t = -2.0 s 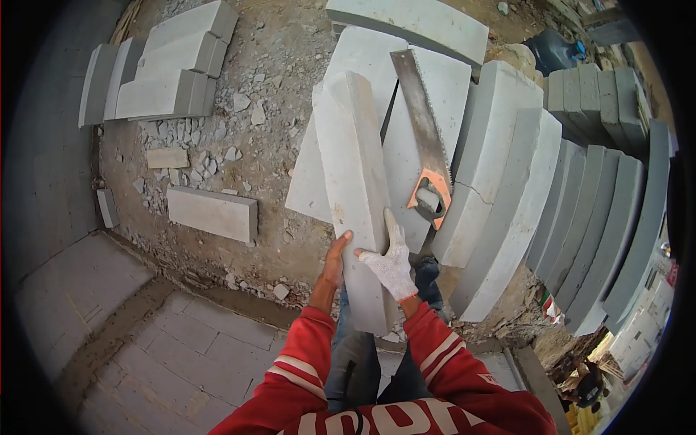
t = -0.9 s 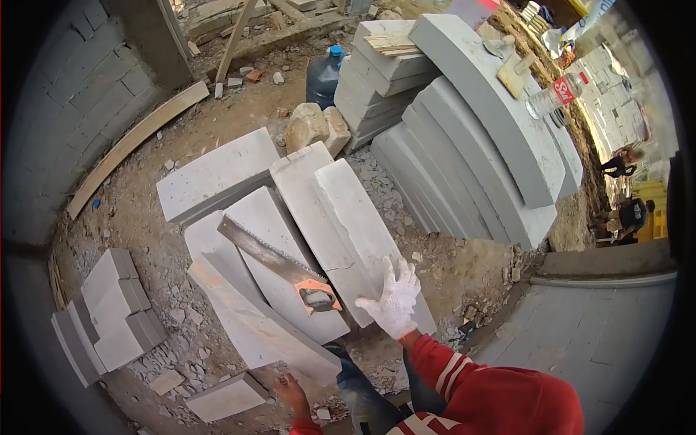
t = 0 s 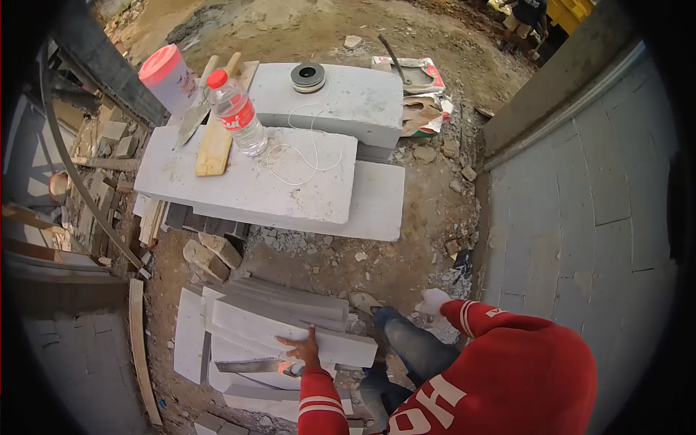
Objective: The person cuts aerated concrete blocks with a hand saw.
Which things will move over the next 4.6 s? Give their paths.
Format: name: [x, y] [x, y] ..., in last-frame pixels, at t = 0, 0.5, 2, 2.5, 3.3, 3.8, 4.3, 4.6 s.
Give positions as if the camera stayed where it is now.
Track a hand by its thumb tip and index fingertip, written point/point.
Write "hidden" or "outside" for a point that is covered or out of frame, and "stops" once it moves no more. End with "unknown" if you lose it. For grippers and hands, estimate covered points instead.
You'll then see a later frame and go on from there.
left hand: [312, 328]/[271, 338] [304, 365]/[295, 361] unknown
right hand: [415, 309]/[422, 299] [458, 329]/[460, 322] [507, 283]/[508, 284] [506, 221]/[506, 231] [492, 66]/[492, 74] [507, 86]/[506, 93] [515, 90]/[512, 94] [513, 111]/[510, 115]

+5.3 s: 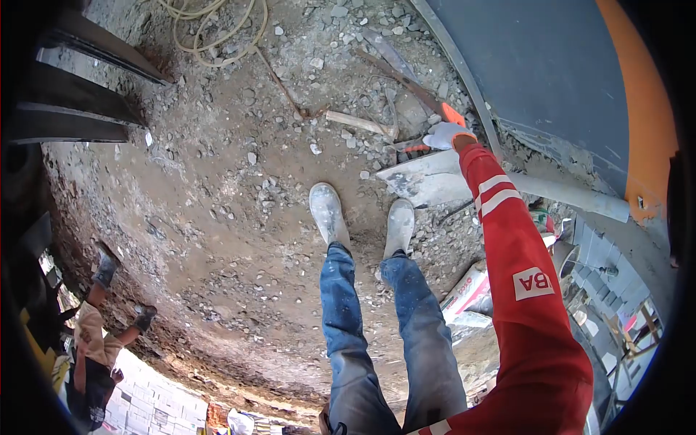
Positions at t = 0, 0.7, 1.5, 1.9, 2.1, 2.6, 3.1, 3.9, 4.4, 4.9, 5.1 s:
rusty machete: [400, 69] [406, 54] [545, 368] [545, 373] [532, 369] [556, 360] [608, 286] hidden hidden hidden hidden
left hand: [358, 366]/[359, 360] [354, 384]/[353, 378] [263, 361]/[256, 337] [574, 328]/[571, 313] [573, 345]/[572, 328] unknown
right hand: [425, 139]/[435, 137] [428, 117]/[422, 93] [531, 407]/[523, 390] [518, 412]/[513, 407] [510, 400]/[507, 396] [546, 381]/[541, 380] [604, 305]/[596, 308] [625, 227]/[616, 237] [644, 218]/[638, 229] [659, 188]/[655, 197] [662, 177]/[660, 186]

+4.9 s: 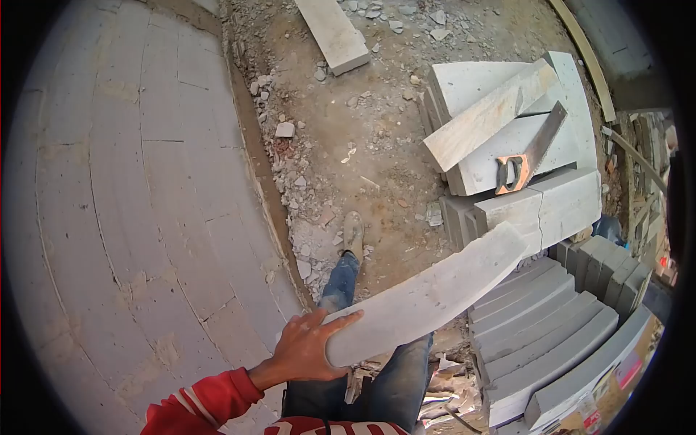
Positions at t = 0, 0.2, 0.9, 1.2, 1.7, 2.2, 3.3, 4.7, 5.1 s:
long aerated concrete block with rough edge: [430, 299] [319, 271] [324, 129] [333, 130] [332, 134] [336, 136] [336, 125] [391, 117] [392, 116]
rusty machete: hidden hidden [418, 200] [411, 179] [372, 131] [359, 120] [353, 119] [402, 109] [412, 129]
left hand: [347, 368]/[360, 314] [260, 361]/[261, 306] [349, 166]/[320, 154] [363, 176]/[336, 163] [332, 140]/[309, 141] [333, 148]/[325, 149] [338, 136]/[328, 130] [386, 126]/[378, 121] [392, 126]/[383, 111]
right hand: [412, 398]/[425, 399] [403, 390]/[418, 392] [418, 247]/[430, 246] [413, 222]/[422, 221] [380, 167]/[390, 166] [365, 154]/[369, 150] [353, 144]/[359, 141] [403, 145]/[408, 139] [407, 167]/[415, 159]

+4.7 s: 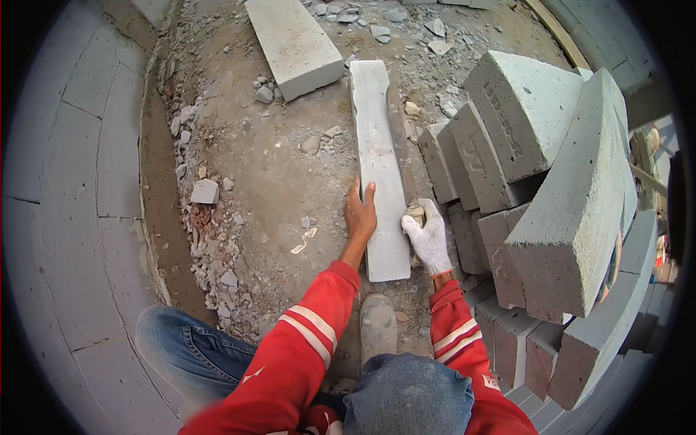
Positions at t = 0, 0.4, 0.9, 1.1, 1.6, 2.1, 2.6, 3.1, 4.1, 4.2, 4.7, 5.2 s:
long aerated concrete block with rough edge: [380, 169] [383, 166] [384, 169] [384, 165] [383, 167] [315, 192] [343, 38] outside [348, 1] outside stops
rusty machete: [402, 152] [424, 189] [432, 206] [429, 214] [427, 205] [412, 173] [412, 67] outside outside outside outside outside
left hand: [371, 186]/[356, 176] [382, 184]/[366, 158] [386, 189]/[363, 162] [405, 273]/[414, 240] [411, 273]/[406, 229] [337, 180]/[339, 119] outside outside [345, 21]/outside [348, 21]/outside [342, 14]/outside [351, 16]/outside
right hand: [405, 221]/[414, 207] [417, 264]/[432, 246] [416, 280]/[433, 268] [415, 283]/[431, 274] [409, 272]/[420, 262] [393, 266]/[411, 251] [379, 197]/[404, 177] [410, 118]/[443, 109] [405, 93]/[458, 89] [383, 121]/[427, 114] [395, 124]/[426, 113] [397, 108]/[432, 101]

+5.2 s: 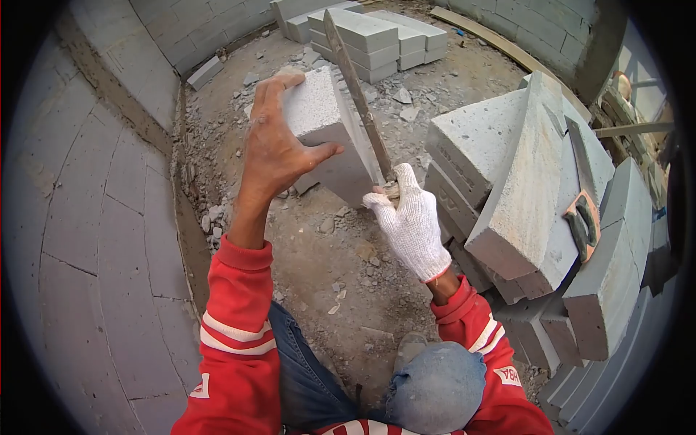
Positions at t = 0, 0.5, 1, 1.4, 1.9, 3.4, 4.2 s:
rusty machete: [360, 103] [372, 101] [381, 114] [363, 121] [380, 140] [380, 132] [363, 117]
right hand: [372, 191]/[391, 180] [375, 186]/[396, 179] [385, 199]/[401, 192] [372, 198]/[388, 190] [382, 206]/[399, 200] [382, 207]/[395, 202] [370, 200]/[388, 192]

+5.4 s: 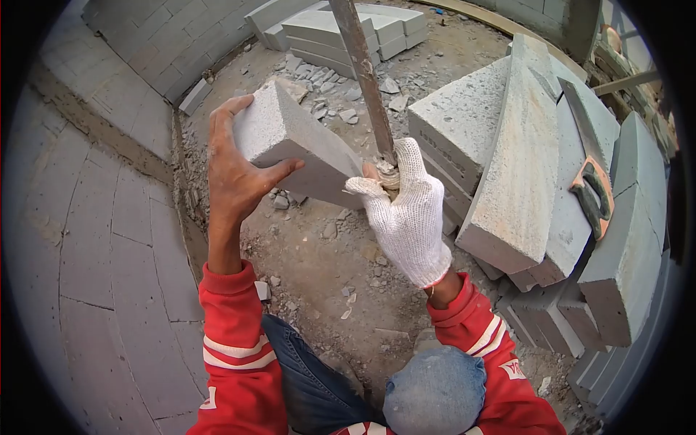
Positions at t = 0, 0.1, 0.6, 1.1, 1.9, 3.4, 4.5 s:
long aerated concrete block with rough edge: [296, 145] [298, 141] [307, 144] [303, 141] [303, 145] [309, 144] [314, 142]
rusty machete: [368, 85] [328, 92] [342, 135] [345, 139] [391, 104] [397, 102] [363, 163]
left hand: [300, 164]/[254, 101] [304, 163]/[258, 99] [310, 163]/[263, 97] [305, 158]/[261, 96] [306, 163]/[263, 97] [307, 158]/[265, 95] [310, 159]/[269, 88]
right hand: [356, 183]/[379, 162] [347, 196]/[367, 177] [365, 205]/[380, 192] [365, 204]/[382, 195] [365, 187]/[385, 175] [372, 190]/[390, 187] [372, 209]/[386, 202]

